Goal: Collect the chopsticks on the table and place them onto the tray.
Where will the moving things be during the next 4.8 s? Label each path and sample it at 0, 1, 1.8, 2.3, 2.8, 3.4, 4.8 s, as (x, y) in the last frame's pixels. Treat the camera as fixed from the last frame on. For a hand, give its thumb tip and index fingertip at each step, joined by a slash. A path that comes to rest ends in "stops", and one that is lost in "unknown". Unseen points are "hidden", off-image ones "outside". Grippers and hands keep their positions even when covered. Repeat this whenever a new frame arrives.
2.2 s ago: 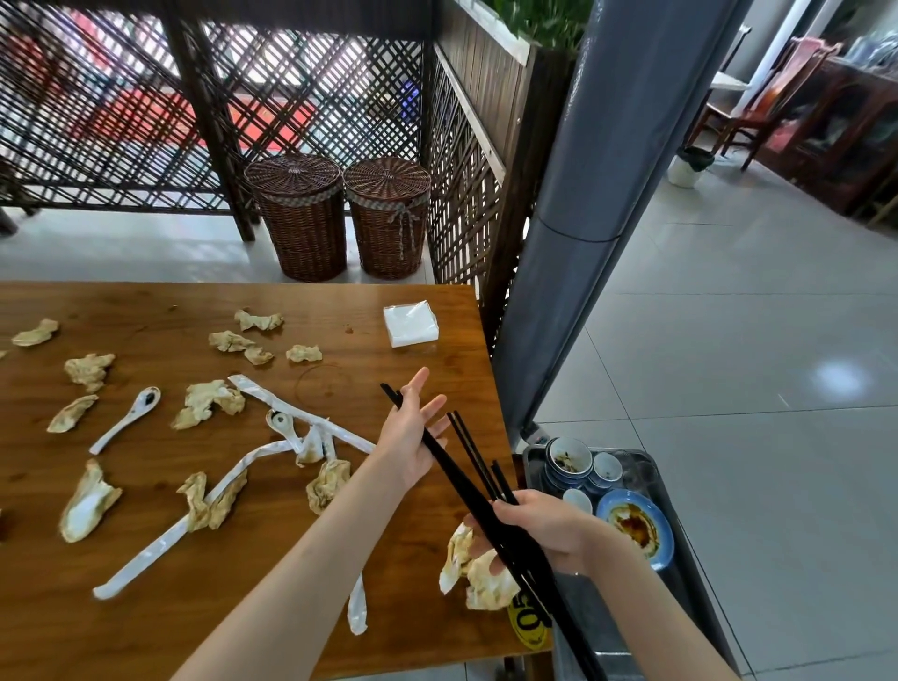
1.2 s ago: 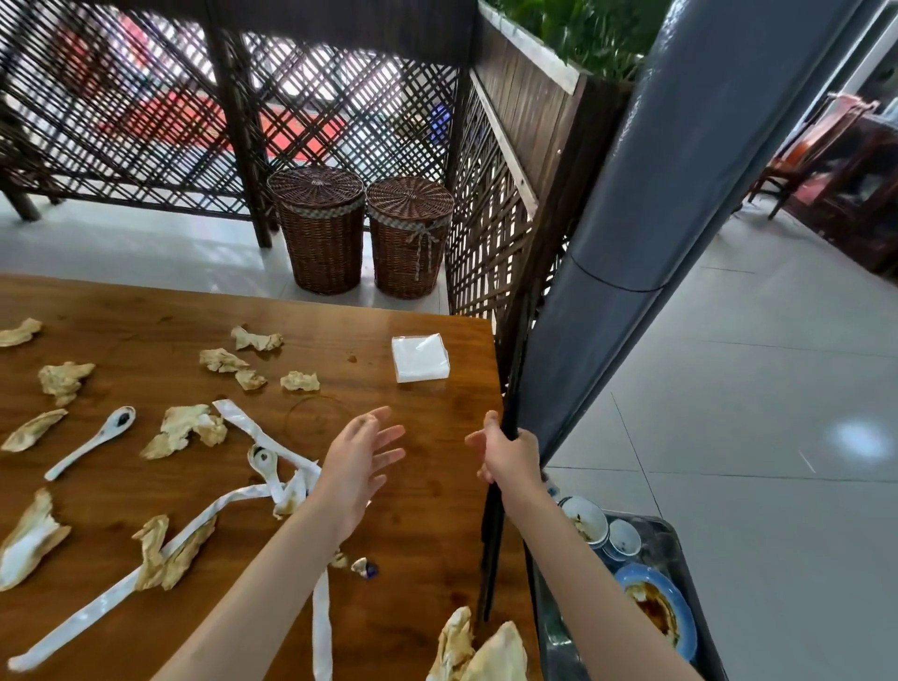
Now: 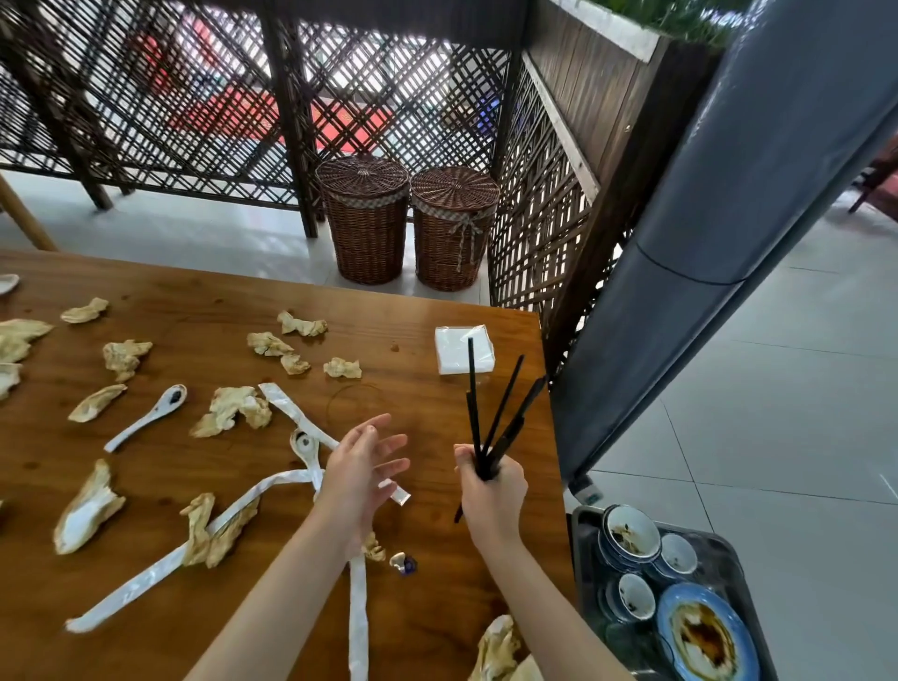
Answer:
bundle of black chopsticks: (487, 447) (497, 478) (677, 564) outside outside outside outside
left hand: (373, 425)/(394, 416) (360, 438)/(387, 430) (464, 436)/(489, 432) (633, 568)/(660, 559) outside/(684, 680) outside outside/(669, 679)
right hand: (461, 443)/(451, 461) (490, 425)/(474, 442) (671, 484)/(646, 502) (797, 631)/(804, 654) outside outside outside

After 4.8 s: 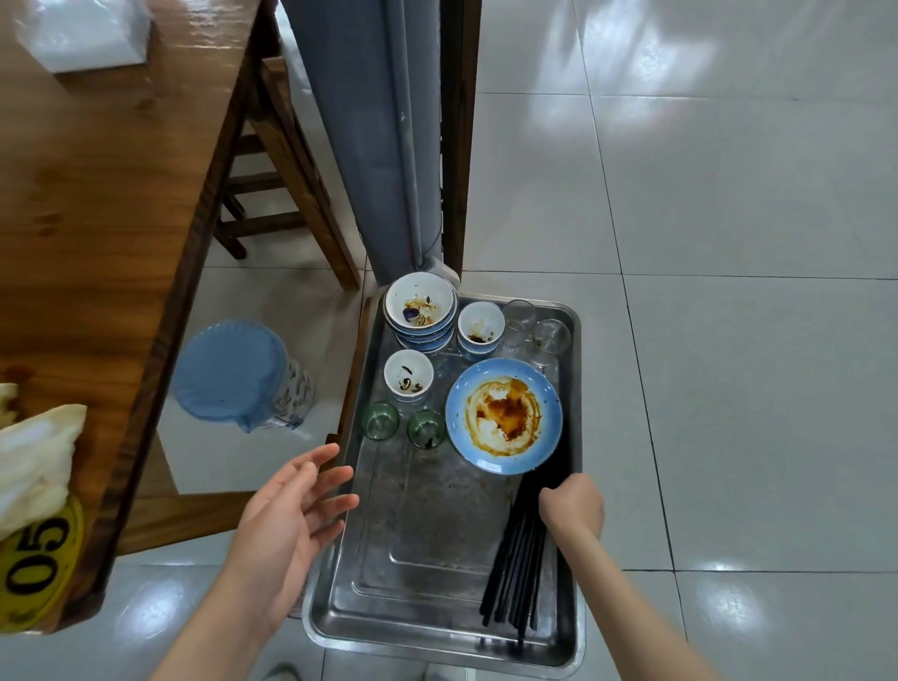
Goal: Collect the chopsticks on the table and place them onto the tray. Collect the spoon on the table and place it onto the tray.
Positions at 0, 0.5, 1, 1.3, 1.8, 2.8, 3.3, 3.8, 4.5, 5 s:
bundle of black chopsticks: (525, 545) (518, 565) (518, 565) hidden hidden hidden hidden hidden hidden hidden
left hand: (309, 463)/(339, 450) (245, 438)/(280, 418) outside outside outside outside outside outside outside outside
right hand: (556, 496)/(555, 501) (472, 435)/(492, 398) (6, 480)/(103, 316) outside outside outside outside outside outside outside

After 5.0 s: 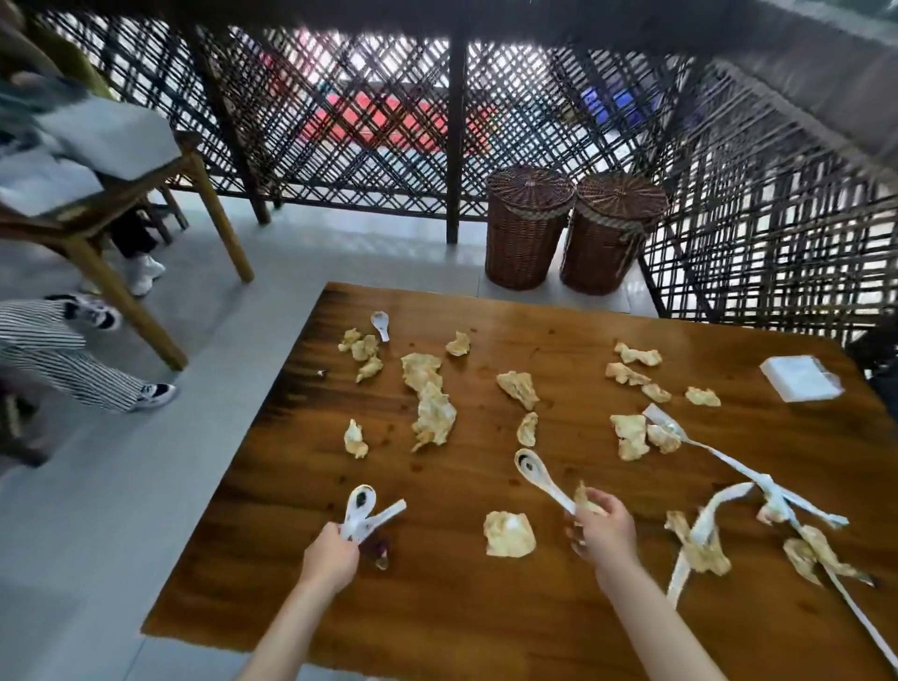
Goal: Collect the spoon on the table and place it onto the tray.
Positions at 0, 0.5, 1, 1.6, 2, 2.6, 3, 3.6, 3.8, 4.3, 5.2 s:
white ceramic spoon: (356, 511) (368, 493) (371, 496) (346, 482) (364, 490) (377, 480) (382, 449) (371, 334) (368, 318) (387, 321) (400, 381)
white ceramic spoon: (542, 479) (527, 498) (534, 499) (500, 481) (504, 458) (495, 434) (488, 432) (496, 393) (503, 387) (511, 394) (497, 438)
white ceramic spoon: (379, 520) (378, 515) (375, 519) (338, 515) (342, 524) (378, 494) (388, 455) (380, 332) (381, 316) (399, 317) (415, 391)
white ceramic spoon: (380, 324) (380, 324) (380, 324) (380, 324) (380, 324) (380, 324) (380, 324) (380, 324) (380, 324) (407, 326) (423, 385)
left hand: (345, 536)/(347, 537) (364, 513)/(353, 504) (358, 515)/(351, 513) (330, 493)/(330, 506) (337, 494)/(353, 484) (368, 484)/(357, 479) (379, 464)/(372, 468) (374, 346)/(373, 355) (374, 328)/(369, 336) (398, 332)/(379, 337) (410, 396)/(400, 387)
right hand: (577, 506)/(581, 491) (519, 541)/(526, 527) (532, 549)/(534, 535) (506, 524)/(499, 507) (512, 500)/(508, 483) (510, 463)/(505, 450) (497, 464)/(495, 450) (500, 414)/(493, 403) (502, 406)/(493, 399) (510, 414)/(504, 405) (479, 454)/(489, 444)

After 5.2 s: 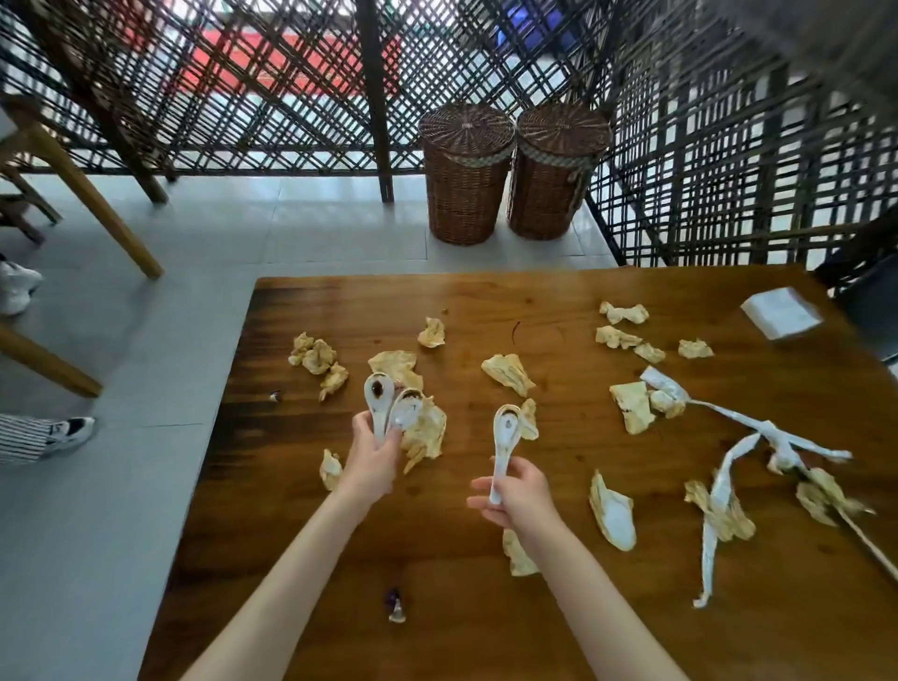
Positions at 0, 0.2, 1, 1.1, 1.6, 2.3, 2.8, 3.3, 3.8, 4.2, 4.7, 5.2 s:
white ceramic spoon: (379, 402) (404, 425) (525, 510) (572, 520) outside outside outside outside outside outside outside outside
white ceramic spoon: (504, 445) (524, 473) (671, 547) (712, 560) outside outside outside outside outside outside outside outside
white ceramic spoon: (403, 414) (424, 440) (540, 511) (588, 522) outside outside outside outside outside outside outside outside
white ceramic spoon: (410, 404) (432, 432) (555, 517) (605, 529) outside outside outside outside outside outside outside outside
left hand: (397, 421)/(380, 408) (415, 450)/(421, 460) (523, 525)/(542, 562) (569, 536)/(587, 571) outside outside outside outside outside outside outside outside
right hand: (491, 474)/(498, 456) (504, 502)/(510, 482) (644, 567)/(642, 562) (690, 588)/(693, 569) outside outside outside outside outside outside outside outside

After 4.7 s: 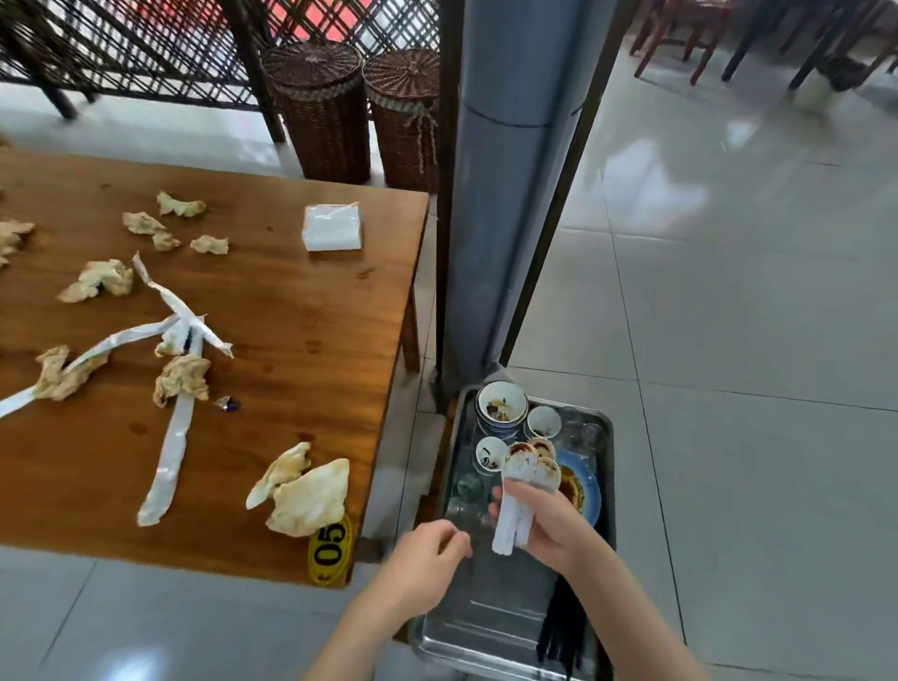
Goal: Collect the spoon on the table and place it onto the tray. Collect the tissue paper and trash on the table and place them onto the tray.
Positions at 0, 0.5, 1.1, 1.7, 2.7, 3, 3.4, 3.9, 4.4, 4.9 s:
white ceramic spoon: (516, 487) (500, 557) (527, 573) (535, 565) (519, 565) stops
white ceramic spoon: (539, 486) (507, 550) (534, 570) (552, 570) (543, 576) stops
white ceramic spoon: (526, 484) (503, 554) (531, 571) (542, 570) (532, 569) stops
white ceramic spoon: (532, 477) (506, 547) (532, 566) (547, 571) (536, 579) stops
large stained tissue: (309, 498) (309, 498) (309, 498) (309, 498) (309, 498) (309, 498) (309, 498) (309, 498) (301, 499) (328, 494)
left hand: (470, 524)/(477, 544) (454, 534)/(462, 549) (439, 539)/(449, 555) (448, 537)/(460, 554) (463, 532)/(474, 551) (468, 505)/(479, 521) (453, 514)/(432, 463) (232, 569)/(170, 513) (95, 509)/(84, 434) (82, 497)/(81, 421)
right hand: (495, 486)/(494, 477) (483, 556)/(484, 557) (512, 575)/(508, 572) (521, 569)/(522, 576) (527, 598)/(533, 605) (555, 552)/(578, 540) (522, 541)/(548, 470) (408, 535)/(437, 449) (217, 523)/(280, 455) (261, 516)/(299, 471)

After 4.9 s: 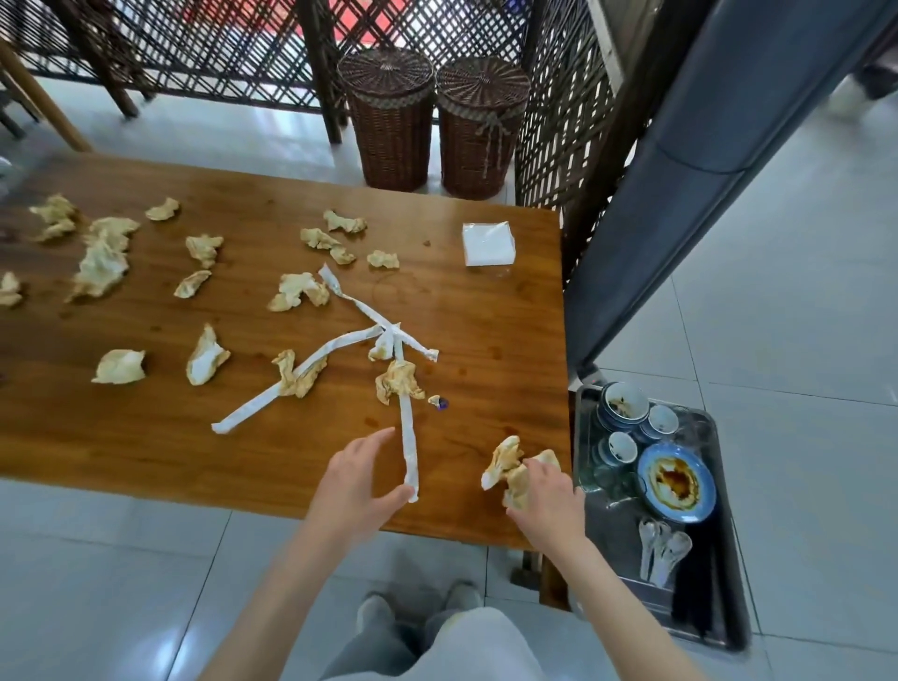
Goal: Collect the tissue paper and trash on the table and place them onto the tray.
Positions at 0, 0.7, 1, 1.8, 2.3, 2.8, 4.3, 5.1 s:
large stained tissue: (528, 479) (498, 472) (497, 463) (391, 369) (386, 378) (397, 360) (405, 396) (403, 341)
narrow crumpled stained tissue: (501, 461) (489, 480) (490, 465) (374, 363) (368, 371) (381, 352) (388, 392) (384, 334)
long white paper wrapper: (295, 375) (295, 375) (295, 375) (308, 364) (320, 369) (277, 329) (273, 305) (300, 291)
twisted brown-stained tissue: (299, 374) (299, 374) (299, 374) (311, 377) (323, 378) (276, 321) hidden hidden
long white paper wrapper: (379, 319) (379, 319) (379, 319) (377, 318) (377, 313) (398, 298) (395, 334) (400, 291)
long white paper wrapper: (407, 418) (407, 418) (407, 418) (408, 430) (408, 441) (400, 422) (401, 441) (375, 379)
oval white tissue with brown edges: (206, 357) (206, 357) (206, 357) (206, 357) (206, 357) (206, 357) (242, 293) hidden
left hand: (416, 478)/(392, 417) (415, 465)/(390, 424) (410, 450)/(386, 415) (313, 360)/(297, 333) (323, 383)/(301, 345) (259, 328)/(263, 315) (263, 313)/(258, 283) (289, 287)/(288, 271)
right hand: (504, 495)/(522, 459) (497, 467)/(494, 462) (497, 454)/(494, 438) (383, 355)/(388, 342) (377, 360)/(383, 347) (382, 345)/(391, 323) (388, 375)/(407, 355) (384, 324)/(388, 309)

